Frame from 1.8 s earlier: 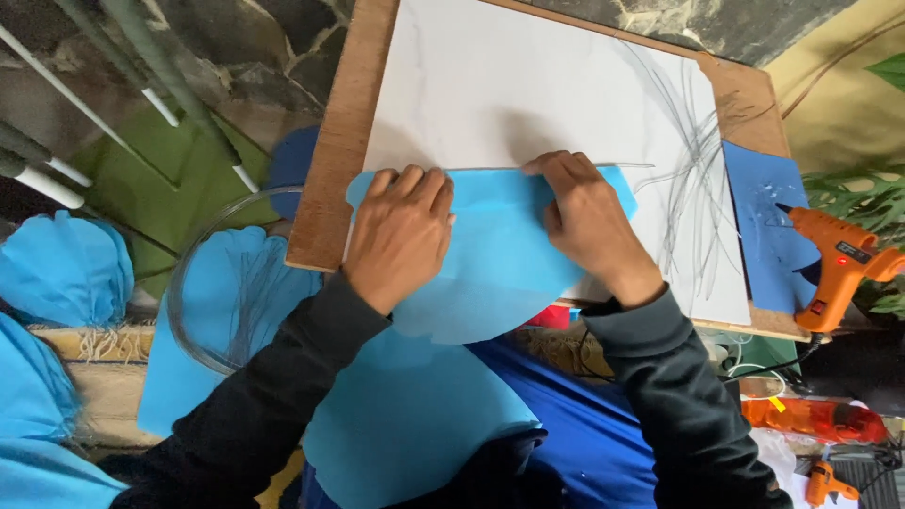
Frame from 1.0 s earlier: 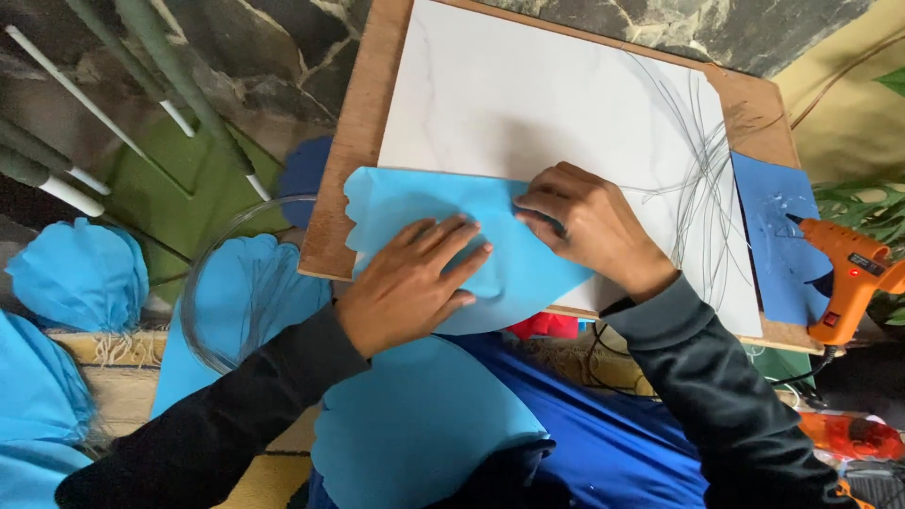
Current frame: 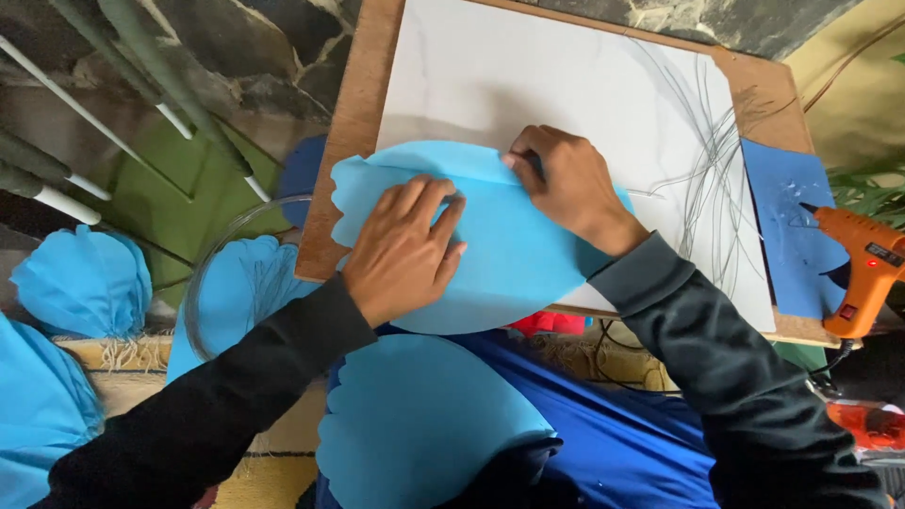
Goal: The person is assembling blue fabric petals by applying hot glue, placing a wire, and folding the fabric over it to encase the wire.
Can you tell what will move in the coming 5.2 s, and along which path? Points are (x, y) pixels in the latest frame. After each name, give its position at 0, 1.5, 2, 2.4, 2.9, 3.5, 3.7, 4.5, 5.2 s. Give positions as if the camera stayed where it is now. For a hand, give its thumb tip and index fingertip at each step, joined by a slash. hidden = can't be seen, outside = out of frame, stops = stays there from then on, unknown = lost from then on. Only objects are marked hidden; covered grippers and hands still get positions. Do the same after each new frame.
light blue fabric petal with encased wire: (475, 238) (451, 253) (454, 256) (452, 255) (451, 253) stops
left hand: (460, 245)/(459, 203) (391, 226)/(382, 183) (378, 230)/(380, 183) (379, 234)/(374, 183) (378, 234)/(374, 182) (375, 233)/(374, 184) (374, 233)/(367, 180) (372, 232)/(369, 179) (376, 234)/(369, 156)
right hand: (512, 160)/(519, 157) (438, 222)/(421, 191) (450, 226)/(408, 183) (445, 226)/(398, 179) (444, 226)/(404, 173) (444, 227)/(405, 177) (449, 229)/(413, 178) (456, 229)/(425, 184) (452, 158)/(450, 160)

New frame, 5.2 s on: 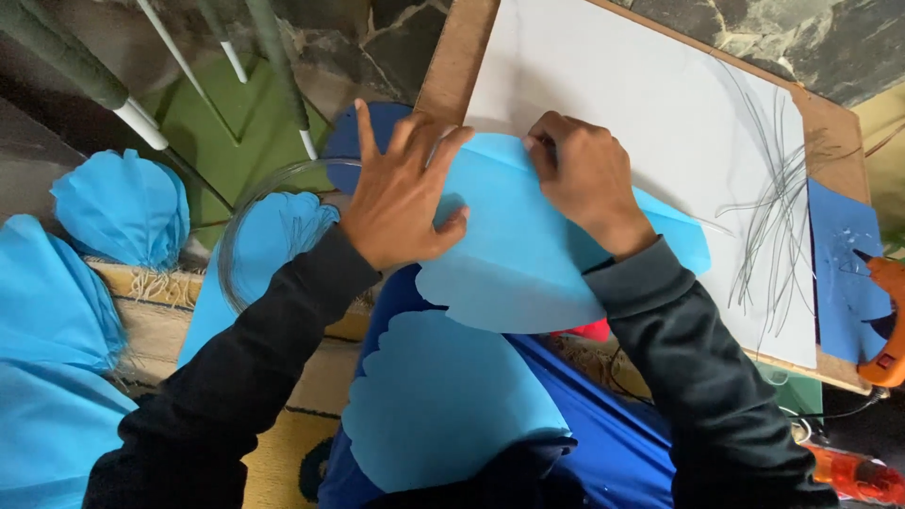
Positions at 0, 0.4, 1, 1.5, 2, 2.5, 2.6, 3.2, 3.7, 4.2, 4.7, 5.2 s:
light blue fabric petal with encased wire: (523, 233) (524, 236) (542, 236) (537, 231) (540, 223) (546, 224) (541, 225) (535, 228) (539, 233) (542, 234) stops
left hand: (455, 207)/(472, 128) (455, 203)/(478, 151) (453, 211)/(476, 150) (558, 235)/(600, 193) (561, 237)/(592, 191) (563, 234)/(590, 191) (561, 233)/(589, 190) (558, 238)/(594, 186) (542, 231)/(549, 165) (538, 234)/(552, 172) stops
right hand: (539, 147)/(535, 148) (538, 151)/(538, 147) (617, 203)/(631, 190) (617, 191)/(628, 194) (703, 189)/(711, 160) (632, 245)/(652, 202) (627, 248)/(646, 203) (604, 228)/(614, 189) (609, 236)/(611, 196) (615, 240)/(613, 199) (624, 257)/(652, 212) (636, 265)/(669, 218)

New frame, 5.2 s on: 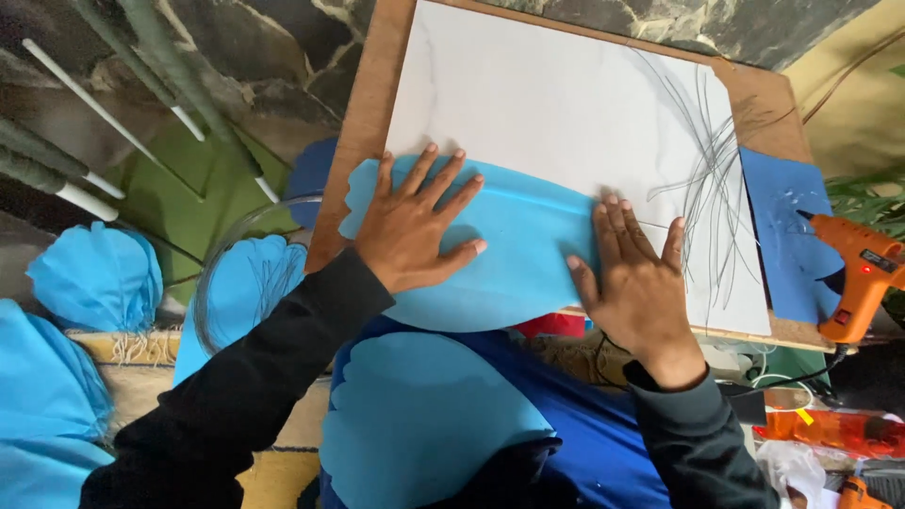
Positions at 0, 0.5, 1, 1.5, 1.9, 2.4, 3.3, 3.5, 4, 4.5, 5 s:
light blue fabric petal with encased wire: (484, 242) (479, 242) (481, 242) (482, 240) (483, 242) (482, 219) (469, 197) (462, 198) (465, 209) (455, 214) (455, 214)
left hand: (478, 241)/(481, 180) (472, 241)/(476, 179) (474, 242)/(482, 180) (479, 244)/(465, 168) (476, 245)/(463, 171) (472, 220)/(468, 150) (493, 291)/(492, 226) (496, 294)/(487, 226) (514, 332)/(509, 255) (505, 345)/(499, 275) (511, 336)/(498, 270)
right hand: (570, 256)/(598, 206) (477, 231)/(494, 174) (510, 241)/(513, 182) (556, 246)/(560, 192) (571, 252)/(576, 197) (630, 325)/(645, 253) (749, 315)/(758, 286) (762, 262)/(763, 254) (684, 192)/(693, 195) (667, 175)/(680, 187) (683, 187)/(688, 190)

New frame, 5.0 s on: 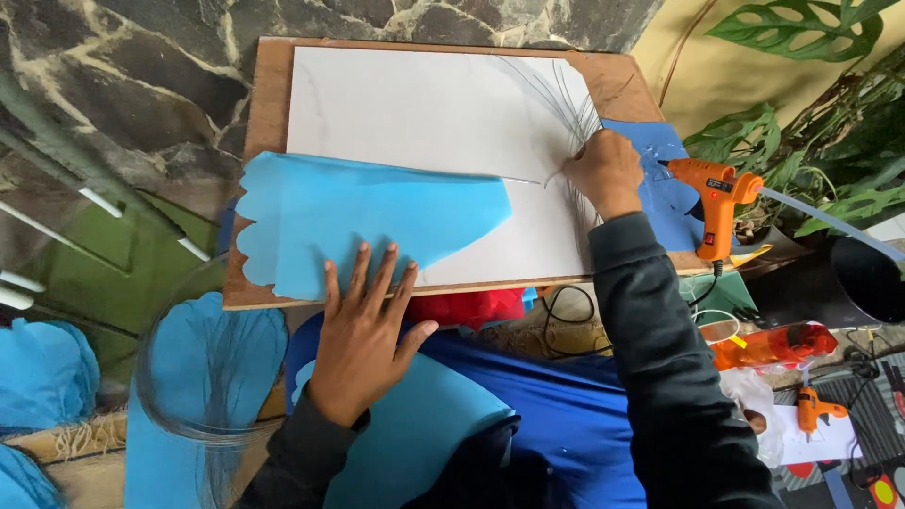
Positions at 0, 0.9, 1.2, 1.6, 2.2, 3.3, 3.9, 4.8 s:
single thin metal wire: hidden hidden (592, 165) (608, 185) (602, 329) (553, 323) (551, 323) (554, 338)
left hand: (437, 324)/(414, 268) (434, 320)/(416, 265) (434, 320)/(417, 264) (434, 320)/(417, 266) (498, 315)/(506, 276) (576, 224)/(605, 219) (541, 213)/(551, 209) (541, 207)/(555, 210)
right hand: (578, 166)/(583, 167) (586, 179)/(591, 178) (606, 179)/(607, 178) (626, 194)/(629, 199) (633, 374)/(632, 362) (543, 367)/(521, 361) (546, 366)/(524, 364) (556, 383)/(546, 396)

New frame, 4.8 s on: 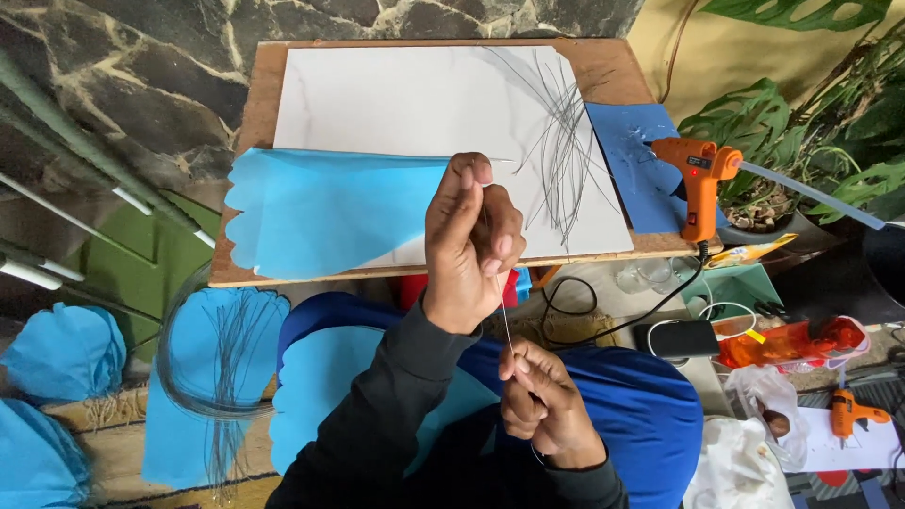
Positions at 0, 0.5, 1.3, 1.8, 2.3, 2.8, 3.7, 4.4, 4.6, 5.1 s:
single thin metal wire: (503, 311) (499, 321) (506, 295) (510, 239) (508, 238) (509, 240) (497, 231) (498, 232) (489, 246) (539, 251)
left hand: (471, 178)/(484, 181) (446, 189)/(450, 186) (490, 237)/(501, 222) (508, 262)/(517, 254) (523, 287)/(517, 270) (523, 281)/(520, 263) (512, 264)/(506, 255) (507, 266)/(505, 246) (485, 248)/(479, 231) (385, 256)/(369, 222)
right hand: (521, 361)/(510, 373) (512, 367)/(501, 379) (524, 352)/(501, 362) (532, 333)/(515, 321) (533, 331)/(522, 321) (531, 330)/(522, 314) (536, 337)/(540, 320) (531, 335)/(534, 318) (526, 337)/(525, 320) (585, 335)/(580, 320)

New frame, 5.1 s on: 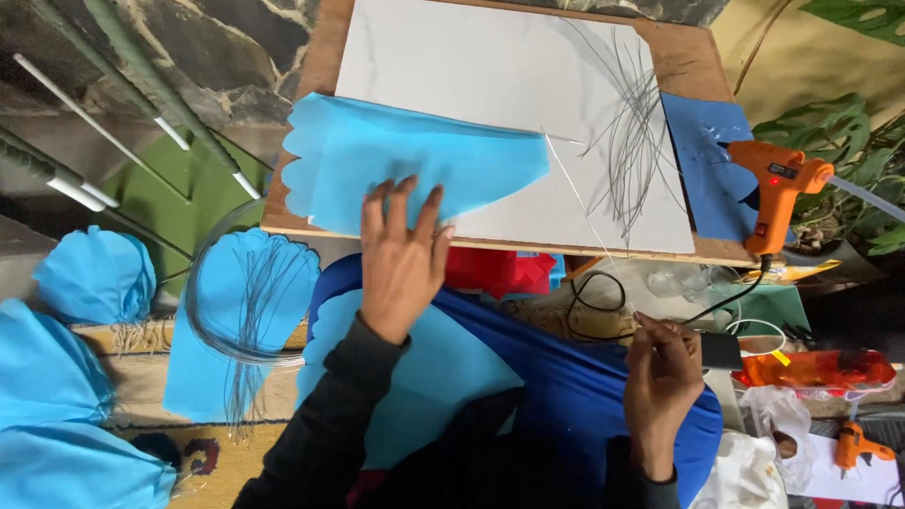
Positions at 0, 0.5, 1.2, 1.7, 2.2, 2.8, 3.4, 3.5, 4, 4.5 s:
light blue fabric petal with encased wire: (399, 161) (406, 164) (390, 131) (393, 111) (378, 93) (444, 141) (453, 154) (453, 154) (453, 154) (455, 172)
single thin metal wire: (601, 243) (576, 238) (592, 238) (628, 263) (658, 275) (634, 232) (487, 290) (439, 253) (481, 246) (558, 178)
left hand: (449, 226)/(438, 189) (453, 232)/(439, 197) (390, 151)/(351, 149) (457, 196)/(463, 167) (383, 159)/(365, 128) (484, 240)/(469, 198) (439, 283)/(455, 270) (388, 263)/(410, 249) (432, 257)/(441, 210) (453, 237)/(431, 193)
right hand: (638, 335)/(635, 320) (625, 333)/(621, 316) (638, 341)/(638, 326) (663, 361)/(664, 347) (671, 354)/(676, 343) (569, 356)/(563, 348) (503, 339)/(502, 325) (529, 321)/(526, 311) (563, 279)/(550, 269) (604, 216)/(595, 199)

